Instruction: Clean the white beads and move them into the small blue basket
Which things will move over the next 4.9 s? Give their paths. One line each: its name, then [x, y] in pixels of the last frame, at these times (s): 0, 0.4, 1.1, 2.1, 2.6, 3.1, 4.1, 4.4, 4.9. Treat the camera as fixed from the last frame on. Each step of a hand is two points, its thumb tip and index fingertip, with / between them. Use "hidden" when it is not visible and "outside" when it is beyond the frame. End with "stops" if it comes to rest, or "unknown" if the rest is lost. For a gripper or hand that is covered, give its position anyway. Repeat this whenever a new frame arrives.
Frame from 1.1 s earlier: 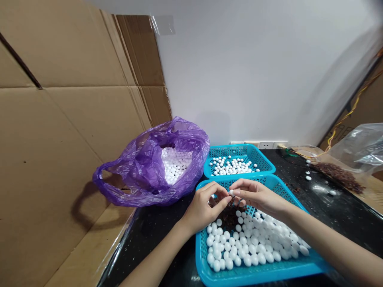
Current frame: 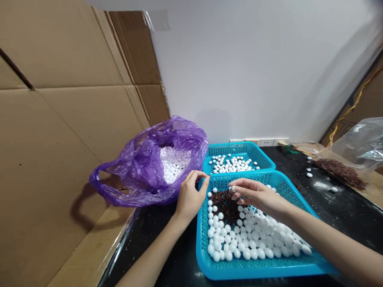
large blue plastic basket: [257, 224] [258, 223] [259, 228] [249, 224] stops
white bead: [231, 190] [230, 207] [229, 216] [225, 190] [227, 187] stops
left hand: [208, 177]/[208, 179] [209, 179]/[209, 180] [204, 177]/[207, 177] [214, 214]/[220, 218] [219, 215]/[221, 218] [225, 216]/[227, 217] [223, 192]/[224, 194] stops
right hand: [235, 189]/[230, 187] [228, 206]/[226, 207] [228, 215]/[225, 217] [223, 190]/[222, 190] [227, 185]/[224, 186] stops

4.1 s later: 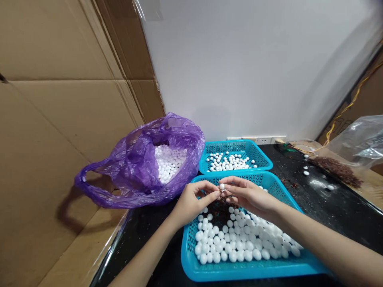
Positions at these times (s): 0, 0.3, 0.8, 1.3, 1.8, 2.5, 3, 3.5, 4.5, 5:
white bead: hidden hidden hidden hidden hidden hidden hidden hidden [228, 223] [228, 198]
left hand: [219, 193]/[220, 195] [218, 192]/[219, 194] [218, 192]/[219, 194] [219, 190]/[218, 195] [218, 190]/[218, 194] [217, 190]/[216, 194] [219, 192]/[219, 197] [221, 201]/[222, 203] [219, 221]/[220, 224] [222, 210]/[223, 213]
right hand: [225, 187]/[221, 184] [224, 187]/[221, 184] [224, 188]/[221, 184] [223, 190]/[219, 185] [222, 189]/[218, 188] [224, 184]/[221, 184] [240, 167]/[239, 159] [230, 200]/[226, 202] [234, 229]/[230, 221] [231, 203]/[228, 199]

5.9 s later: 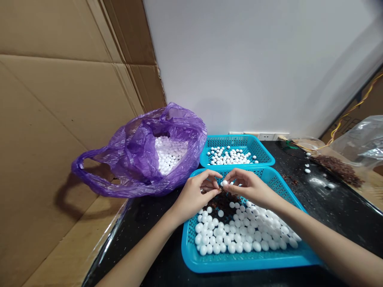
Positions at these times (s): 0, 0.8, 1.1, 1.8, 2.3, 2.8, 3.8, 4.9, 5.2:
left hand: [219, 190]/[222, 180] [218, 186]/[216, 176] [219, 185]/[215, 176] [218, 186]/[216, 177] [218, 186]/[215, 178] [218, 186]/[214, 178] [218, 186]/[215, 180] [218, 186]/[215, 181] [218, 187]/[217, 177]

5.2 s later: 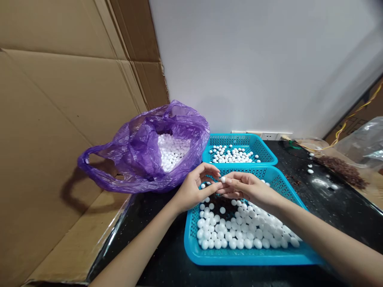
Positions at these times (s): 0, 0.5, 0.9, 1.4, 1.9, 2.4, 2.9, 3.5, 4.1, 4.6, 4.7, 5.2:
left hand: [221, 184]/[219, 175] [222, 185]/[221, 179] [221, 185]/[224, 182] [221, 188]/[220, 175] [222, 189]/[221, 181] [223, 189]/[222, 184] [223, 197]/[226, 199] [217, 205]/[219, 208] [218, 210]/[220, 208] stops
right hand: [225, 180]/[221, 184] [227, 183]/[220, 186] [227, 182]/[221, 189] [227, 178]/[225, 182] [247, 159]/[248, 159] [244, 158]/[244, 156] [227, 193]/[227, 197] [234, 208]/[226, 207] [235, 208]/[231, 204] [233, 211]/[230, 210] stops

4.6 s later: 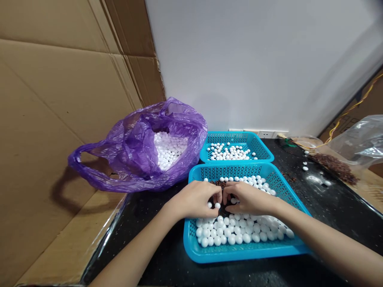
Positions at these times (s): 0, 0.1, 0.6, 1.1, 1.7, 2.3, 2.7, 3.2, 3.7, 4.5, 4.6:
white bead: [218, 206] [217, 205] [218, 205] [217, 205] [217, 194] [218, 187] [219, 180] [218, 173] [221, 174] stops
left hand: [215, 210]/[218, 207] [215, 210]/[218, 207] [215, 209]/[218, 206] [216, 209]/[217, 206] [216, 198]/[215, 197] [218, 191]/[218, 189] [221, 182]/[221, 178] [219, 176]/[220, 171] [223, 177]/[224, 172] stops
right hand: [230, 208]/[227, 208] [231, 208]/[229, 208] [231, 208]/[229, 209] [231, 204]/[227, 207] [224, 197]/[223, 195] [227, 182]/[224, 179] [227, 180]/[228, 180] [229, 176]/[228, 177] stops

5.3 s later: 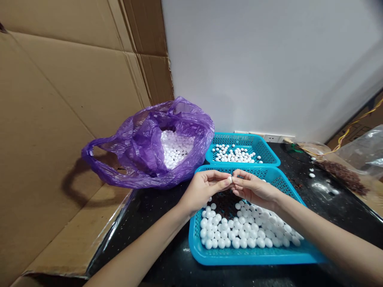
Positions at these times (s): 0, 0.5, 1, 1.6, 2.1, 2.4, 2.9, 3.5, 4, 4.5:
white bead: hidden hidden hidden hidden hidden hidden hidden [227, 196] [222, 180] [223, 181]
left hand: [234, 183]/[233, 178] [231, 178]/[231, 173] [229, 183]/[228, 168] [228, 183]/[223, 164] [223, 187]/[229, 182] [222, 199]/[225, 201] [221, 208]/[223, 207] [228, 200]/[226, 200] [224, 181]/[223, 183] [224, 182]/[224, 183]
right hand: [233, 180]/[236, 180] [231, 178]/[233, 179] [234, 172]/[229, 173] [249, 158]/[247, 159] [236, 172]/[232, 169] [234, 211]/[229, 206] [238, 210]/[234, 207] [229, 196]/[231, 190] [229, 211]/[223, 209] [228, 207]/[223, 209]

